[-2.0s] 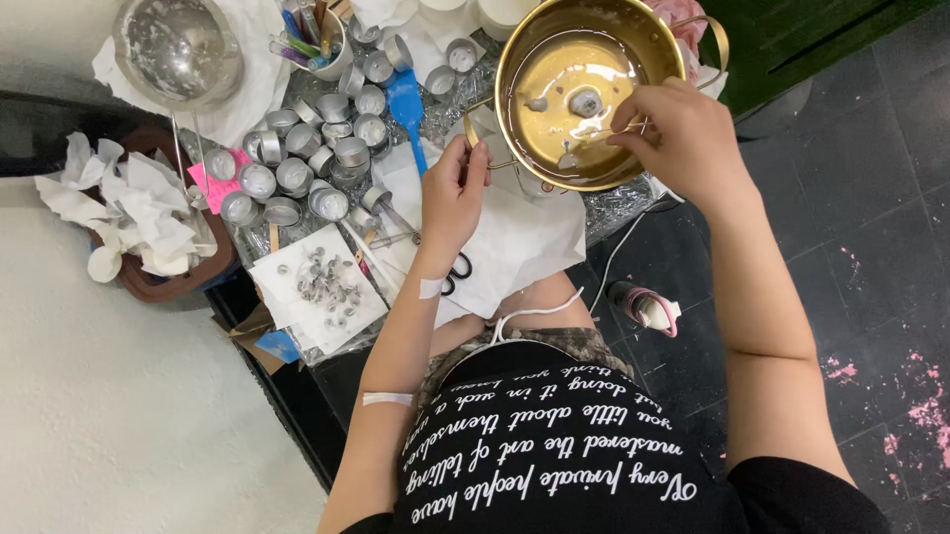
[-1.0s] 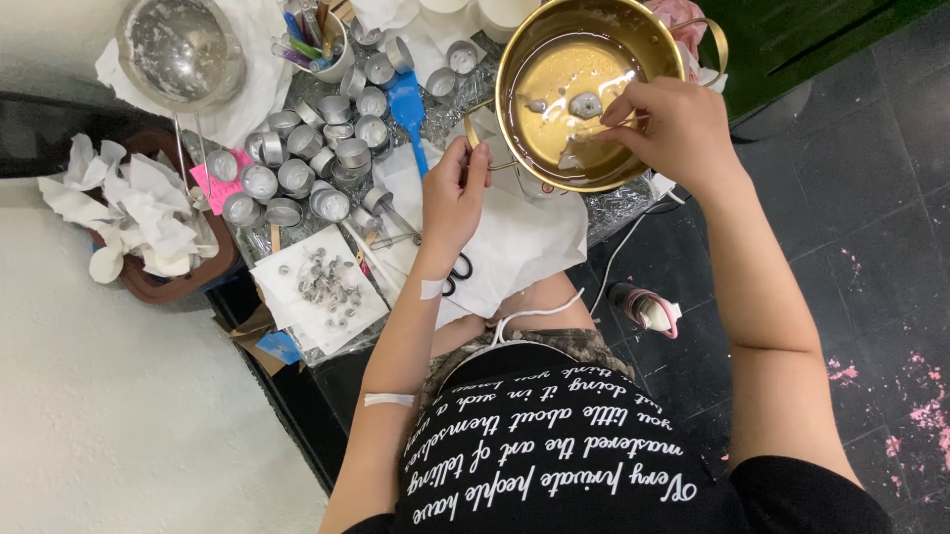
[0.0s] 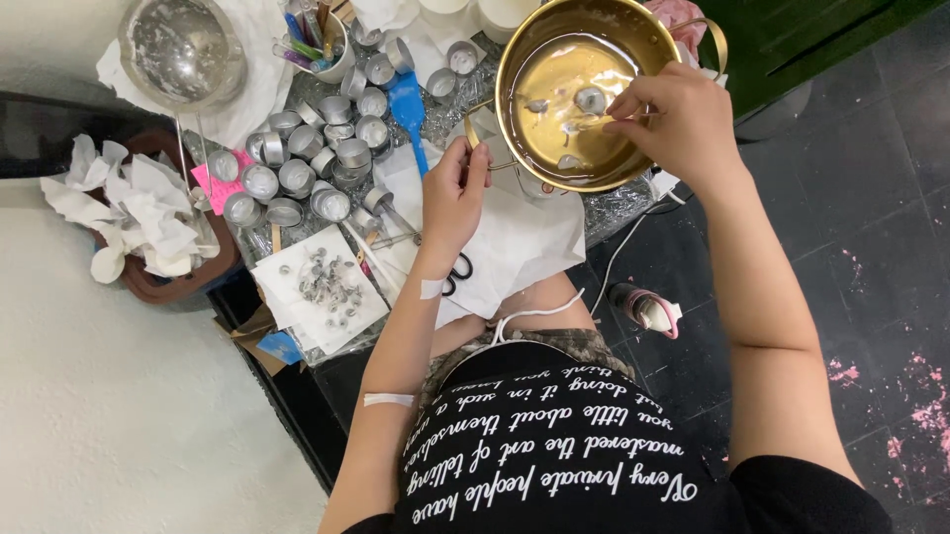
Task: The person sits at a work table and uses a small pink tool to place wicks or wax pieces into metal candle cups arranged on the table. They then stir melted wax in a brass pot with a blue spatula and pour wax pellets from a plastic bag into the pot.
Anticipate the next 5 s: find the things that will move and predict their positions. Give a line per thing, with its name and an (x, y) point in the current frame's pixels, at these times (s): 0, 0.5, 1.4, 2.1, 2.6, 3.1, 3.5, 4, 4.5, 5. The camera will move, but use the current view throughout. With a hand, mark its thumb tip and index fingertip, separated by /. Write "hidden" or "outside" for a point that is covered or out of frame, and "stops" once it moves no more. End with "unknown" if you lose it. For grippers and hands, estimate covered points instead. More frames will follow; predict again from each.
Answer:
pink tweezers: (612, 119) (606, 117) (616, 114) (645, 78) (655, 77) (549, 141) (351, 253) (590, 153) (579, 154) (580, 162)
small metal wick tab: (568, 128) (567, 128) (575, 126) (604, 85) (611, 78) (436, 190) (317, 265) hidden hidden hidden
small wax piece with wick tab: (568, 162) (568, 162) (568, 162) (568, 162) (568, 162) (568, 162) (568, 162) (568, 162) (568, 162) (540, 176)
left hand: (483, 147)/(485, 162) (485, 148)/(487, 163) (494, 153)/(495, 154) (361, 259)/(367, 252) (323, 268)/(331, 264) (267, 321)/(273, 316) (293, 317)/(295, 314) (325, 288)/(325, 282) (353, 272)/(354, 267) (355, 272)/(355, 267)
right hand: (608, 128)/(624, 114) (603, 121)/(611, 121) (611, 117)/(631, 107) (649, 80)/(664, 80) (658, 72)/(669, 76) (543, 120)/(548, 138) (345, 253)/(355, 246) (590, 156)/(599, 143) (579, 157)/(590, 148) (576, 163)/(596, 154)

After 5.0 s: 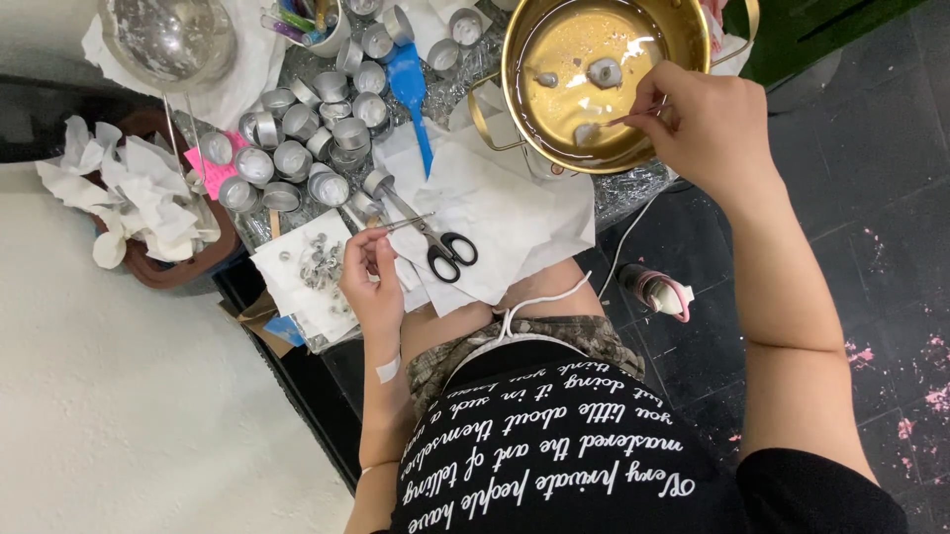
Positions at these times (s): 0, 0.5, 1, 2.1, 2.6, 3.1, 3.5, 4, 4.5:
pink tweezers: (632, 117) (657, 96) (645, 99) (661, 65) (661, 63) (672, 80) (664, 74) (649, 79) (669, 66)
large wax lump with wick tab: (604, 73) (604, 73) (604, 73) (615, 62) (607, 66) (602, 108) (603, 94) (593, 93) (605, 93)
small wax piece with wick tab: (586, 133) (597, 109) (595, 109) (588, 135) stops
right hand: (627, 118)/(652, 107) (652, 98)/(679, 98) (645, 97)/(664, 99) (661, 72)/(679, 74) (668, 51)/(679, 65) (661, 88)/(699, 76) (653, 84)/(688, 58) (636, 87)/(661, 65) (668, 66)/(706, 39)

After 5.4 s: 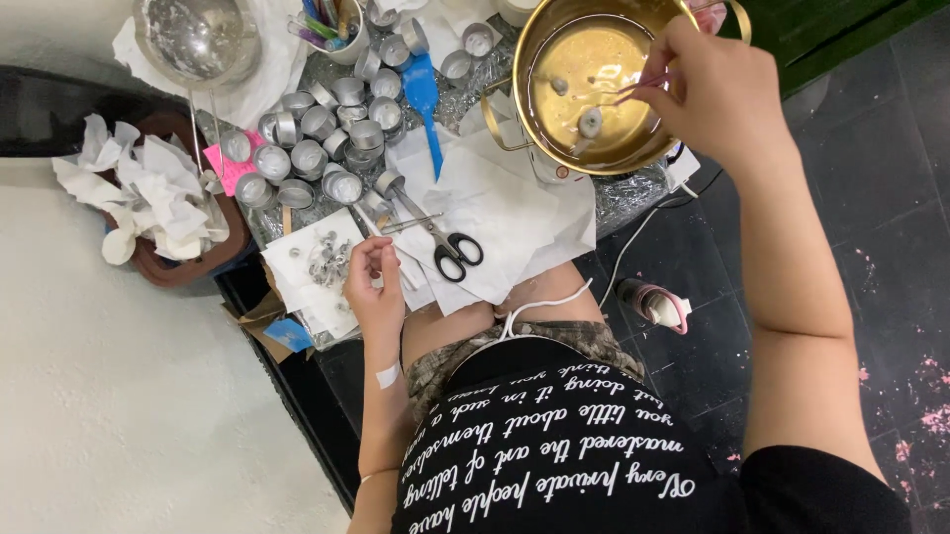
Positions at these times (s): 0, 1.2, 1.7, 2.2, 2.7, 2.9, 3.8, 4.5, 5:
pink tweezers: (638, 89) (610, 83) (607, 82) (614, 80) (629, 83) (632, 80) (628, 82) (626, 78) (620, 79)
small waxy wick tab: (558, 86) (561, 97) (565, 99) (566, 102) (576, 109) (585, 103) (583, 93) stops
right hand: (632, 95)/(663, 77) (608, 83)/(634, 68) (591, 89)/(618, 72) (604, 83)/(634, 60) (620, 89)/(655, 64) (625, 84)/(654, 58) (619, 92)/(645, 73) (611, 85)/(652, 63) (622, 78)/(654, 67)

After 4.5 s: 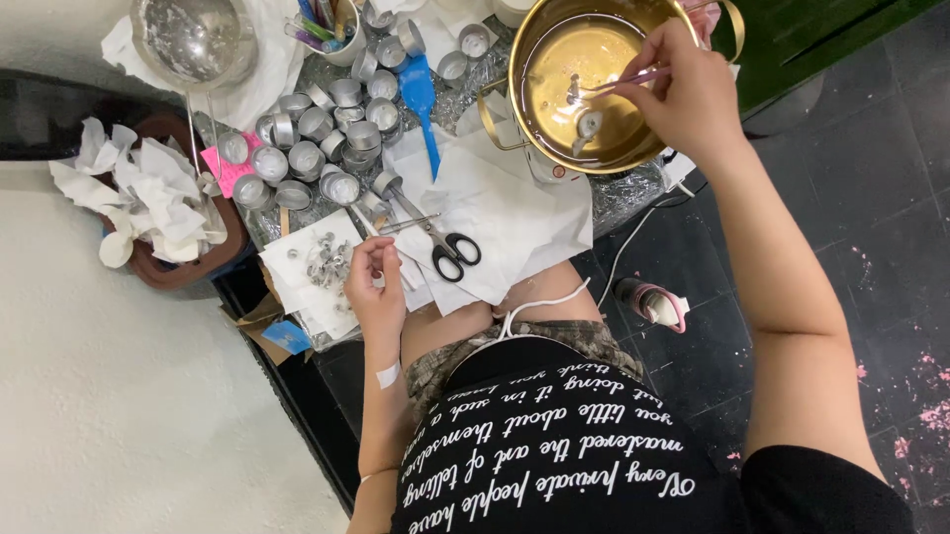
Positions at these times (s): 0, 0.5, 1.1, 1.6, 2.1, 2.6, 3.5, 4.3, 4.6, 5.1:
pink tweezers: (626, 82) (621, 83) (634, 89) (642, 93) (660, 96) (669, 90) (680, 94) (660, 96) (635, 134) (637, 121)
large wax lump with wick tab: (589, 123) (589, 123) (589, 123) (588, 136) stops
small waxy wick tab: (574, 92) (579, 94) (593, 101) hidden hidden hidden hidden (622, 107) hidden hidden
right hand: (612, 88)/(653, 67) (623, 81)/(655, 70) (629, 90)/(660, 74) (638, 96)/(662, 64) (650, 107)/(682, 80) (659, 95)/(682, 72) (666, 103)/(703, 78) (654, 106)/(675, 86) (628, 146)/(641, 126) (631, 121)/(661, 100)

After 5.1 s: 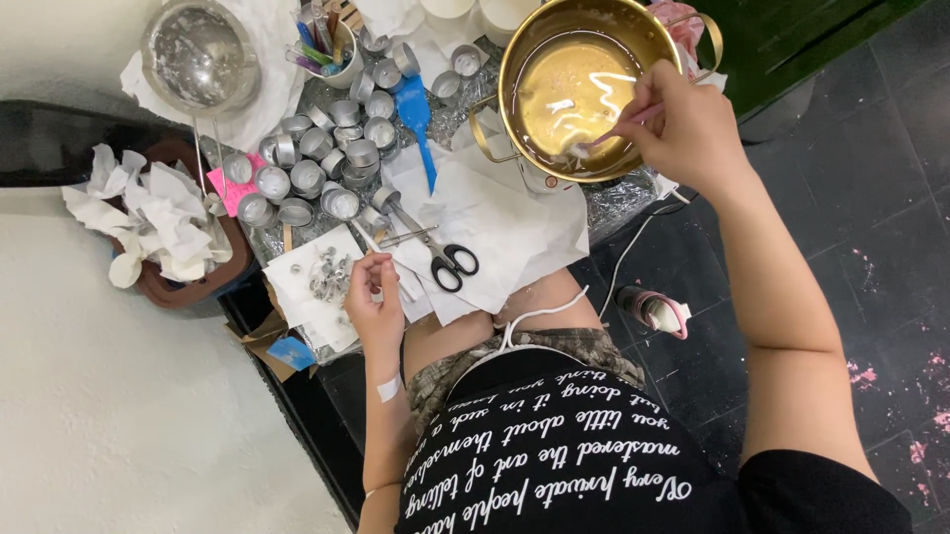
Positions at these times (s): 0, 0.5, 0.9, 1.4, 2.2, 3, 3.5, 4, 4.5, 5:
pink tweezers: (625, 126) (638, 101) (633, 120) (641, 99) (630, 122) (409, 185) (459, 210) (627, 143) (614, 143) (640, 120)
large wax lump with wick tab: (579, 150) (596, 123) (593, 121) (599, 122) (600, 122) (555, 138) (555, 138) (555, 138) (588, 136) (610, 137)
left hand: (389, 262)/(388, 259) (390, 263)/(389, 259) (391, 261)/(390, 256) (390, 263)/(388, 259) (391, 263)/(389, 260) (254, 337)/(265, 324) (276, 313)/(277, 306) (304, 280)/(310, 271) (312, 282)/(314, 274) (317, 281)/(316, 272)
right hand: (619, 127)/(646, 105) (624, 106)/(656, 81) (623, 129)/(637, 109) (639, 109)/(664, 92) (627, 123)/(658, 112) (406, 184)/(413, 173) (461, 213)/(473, 192) (635, 138)/(641, 134) (607, 147)/(618, 140) (632, 126)/(647, 125)

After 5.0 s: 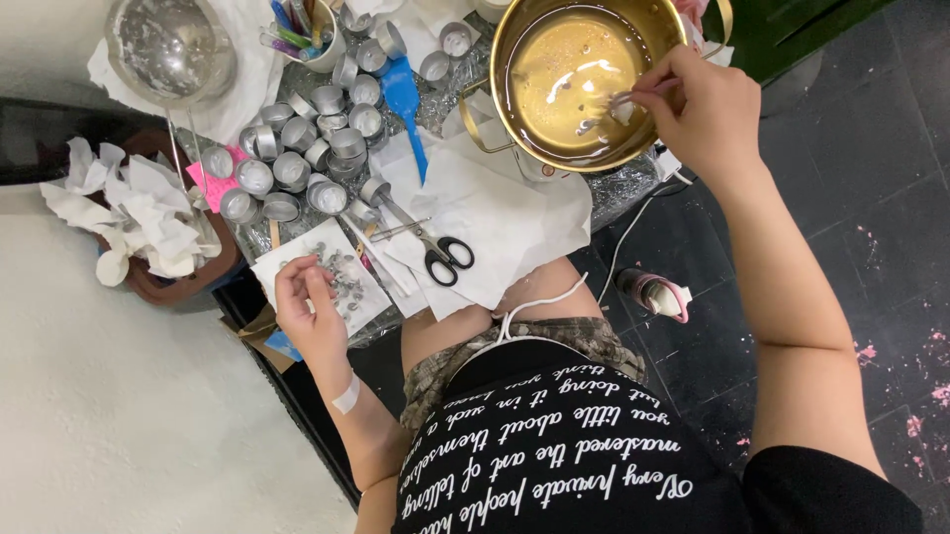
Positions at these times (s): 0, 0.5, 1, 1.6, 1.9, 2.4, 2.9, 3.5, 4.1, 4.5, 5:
pink tweezers: (650, 90) (665, 90) (664, 85) (645, 74) (653, 87) (636, 90) (631, 72) (620, 62) (629, 98) stops
large wax lump with wick tab: (620, 108) (627, 106) (631, 103) (600, 109) (601, 108) (601, 108) (582, 84) (600, 80) stops
right hand: (641, 97)/(657, 95) (662, 97)/(673, 91) (669, 86)/(671, 83) (640, 83)/(661, 70) (642, 96)/(663, 78) (635, 88)/(657, 79) (646, 70)/(675, 67) (613, 65)/(633, 55) (645, 93)/(675, 93) (634, 95)/(659, 89) (639, 84)/(664, 78)

